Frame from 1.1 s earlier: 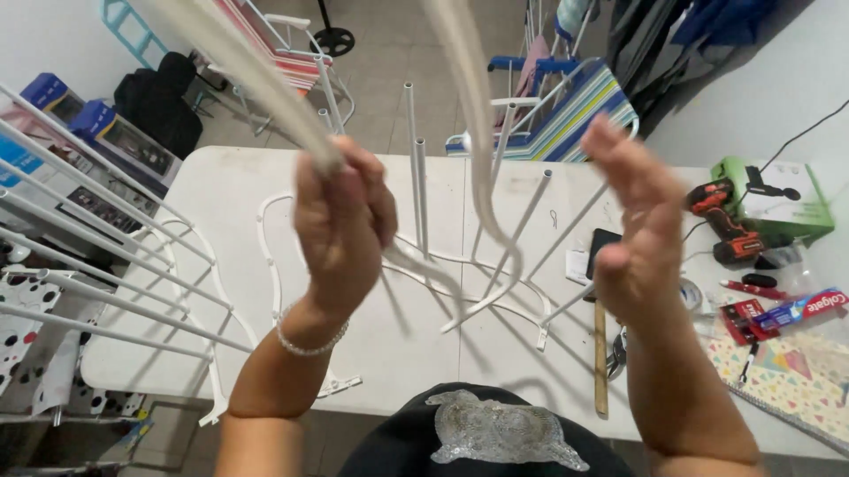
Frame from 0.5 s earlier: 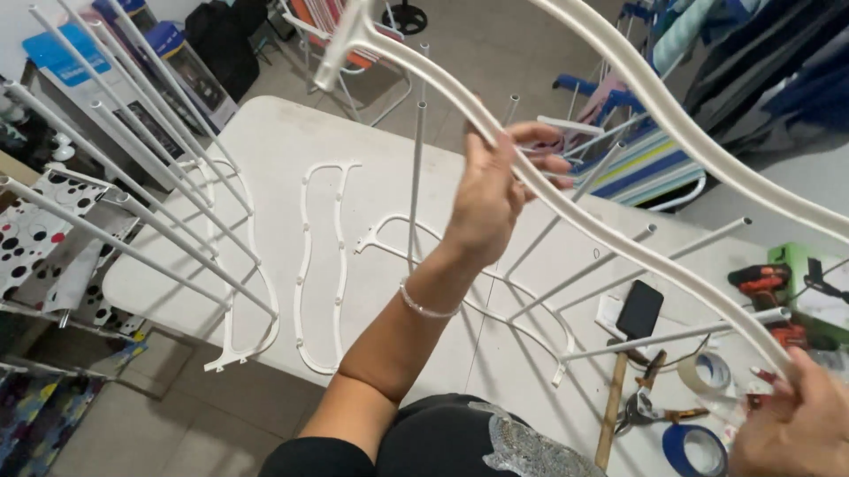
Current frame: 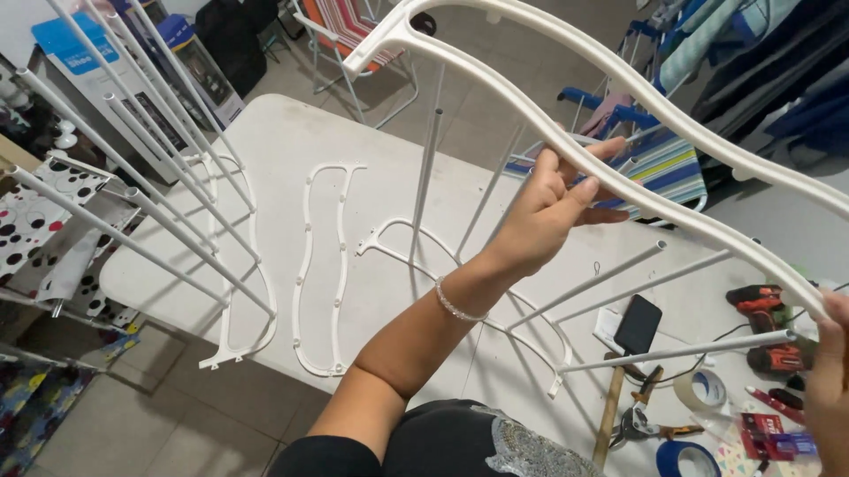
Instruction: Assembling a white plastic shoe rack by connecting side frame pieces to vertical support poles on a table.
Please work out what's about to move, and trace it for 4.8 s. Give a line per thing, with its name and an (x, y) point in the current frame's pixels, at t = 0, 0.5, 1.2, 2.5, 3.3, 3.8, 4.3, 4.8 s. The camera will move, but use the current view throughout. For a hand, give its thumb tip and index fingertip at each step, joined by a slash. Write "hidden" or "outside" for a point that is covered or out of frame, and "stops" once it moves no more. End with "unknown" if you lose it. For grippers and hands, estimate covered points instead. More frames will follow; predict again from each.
white wavy plastic side frame: (604, 172) (590, 151) (560, 157) (611, 119) (621, 119) (634, 126) (566, 201) (556, 235)
left hand: (597, 180)/(598, 141) (573, 152)/(569, 100) (541, 152)/(525, 115) (570, 90)/(539, 56) (573, 86)/(542, 53) (577, 96)/(549, 57) (547, 203)/(534, 164) (531, 233)/(523, 198)

